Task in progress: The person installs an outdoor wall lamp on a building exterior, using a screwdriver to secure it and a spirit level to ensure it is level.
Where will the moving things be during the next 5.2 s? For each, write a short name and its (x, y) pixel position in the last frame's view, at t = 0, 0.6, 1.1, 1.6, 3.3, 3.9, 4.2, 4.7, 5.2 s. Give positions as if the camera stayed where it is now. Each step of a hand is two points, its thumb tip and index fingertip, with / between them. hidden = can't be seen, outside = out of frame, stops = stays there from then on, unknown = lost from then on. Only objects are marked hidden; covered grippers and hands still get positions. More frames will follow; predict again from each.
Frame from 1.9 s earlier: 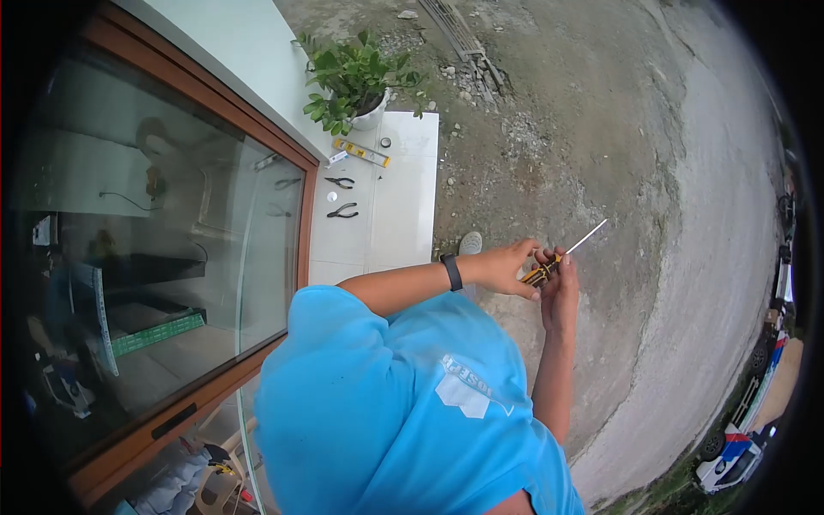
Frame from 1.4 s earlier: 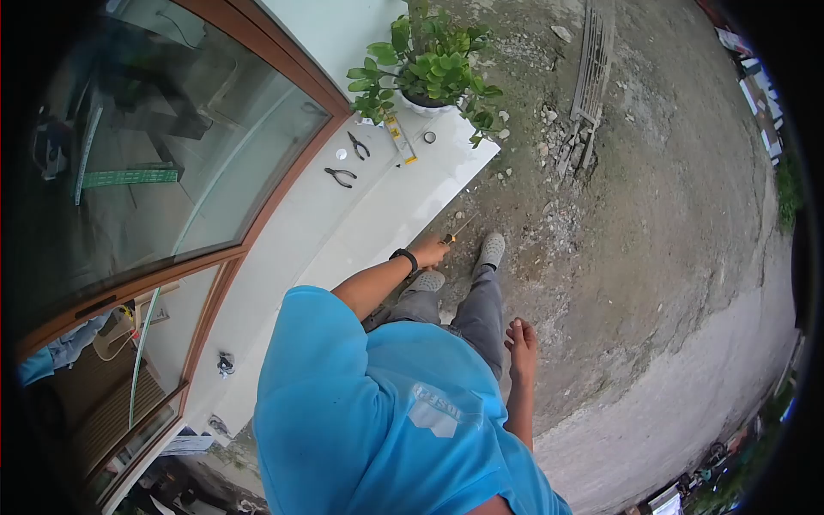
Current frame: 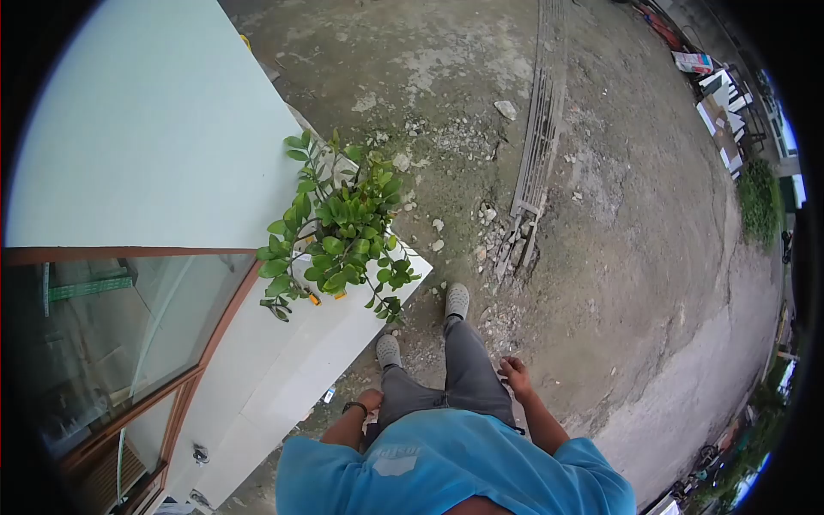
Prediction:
left hand: (383, 394)/(383, 399) (405, 216)/(402, 221) (406, 70)/(402, 74) outside outside outside outside outside outside

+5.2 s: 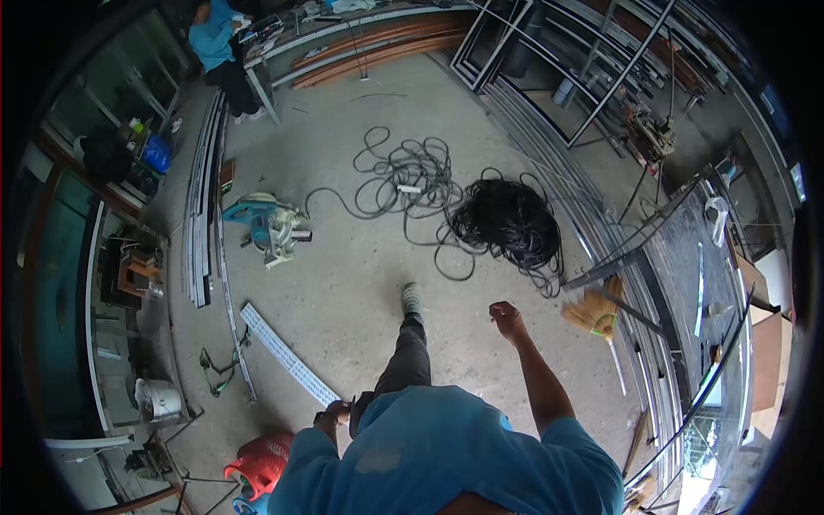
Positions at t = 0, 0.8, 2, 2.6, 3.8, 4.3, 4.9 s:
left hand: (355, 412)/(352, 415) (404, 117)/(399, 122) outside outside outside stops
right hand: (492, 308)/(491, 308) (495, 136)/(495, 140) outside outside outside outside outside

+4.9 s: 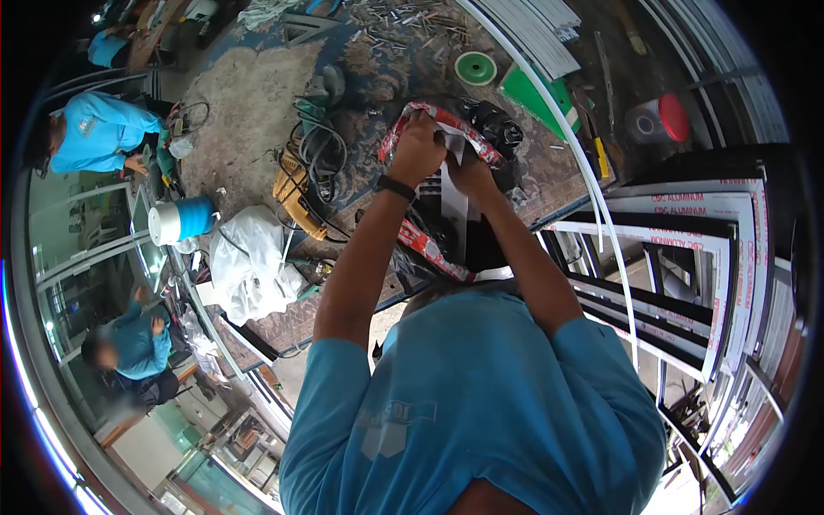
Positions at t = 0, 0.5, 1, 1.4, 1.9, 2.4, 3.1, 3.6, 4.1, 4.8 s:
black plastic parcel bag with red tape: (444, 193) (429, 197) (403, 200) (405, 203) (402, 238) (384, 218) (384, 218) (384, 218) (384, 218) hidden
white Canmeijia wall lamp box: (448, 189) (435, 177) (419, 178) (409, 185) (387, 178) (349, 156) (221, 247) (338, 354) (406, 460) outside
pair of small white and blue boxes: hidden hidden hidden hidden hidden hidden (423, 174) (396, 206) (372, 448) outside
left hand: (437, 134)/(429, 113) (417, 110)/(405, 97) (397, 95)/(377, 105) (375, 104)/(362, 107) (364, 106)/(359, 106) (314, 179)/(323, 149) (184, 312)/(177, 268) (311, 406)/(306, 381) (406, 496)/(393, 481) outside
right hand: (449, 153)/(459, 136) (429, 116)/(427, 105) (406, 140)/(420, 130) (406, 153)/(405, 117) (403, 167)/(391, 123) (330, 111)/(341, 69) (435, 194)/(417, 159) (395, 194)/(380, 201) (357, 447)/(367, 443) outside

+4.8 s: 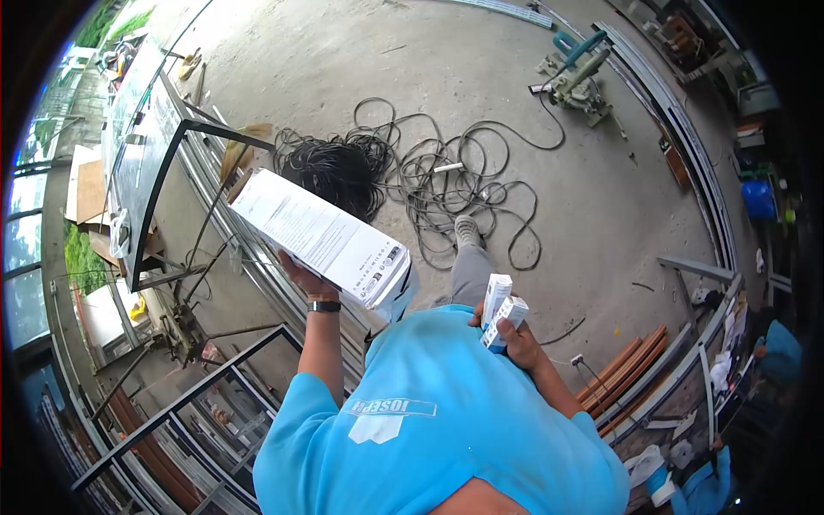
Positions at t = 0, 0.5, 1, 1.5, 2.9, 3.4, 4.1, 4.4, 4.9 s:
white Canmeijia wall lamp box: (324, 241) (291, 82) outside outside outside outside outside outside outside
pair of small white and blue boxes: (502, 313) (389, 4) outside outside hidden hidden outside outside outside
left hand: (277, 254)/(299, 227) (252, 101)/(269, 89) outside outside outside outside unknown
right hand: (505, 318)/(483, 305) outside/(383, 10) outside outside unknown

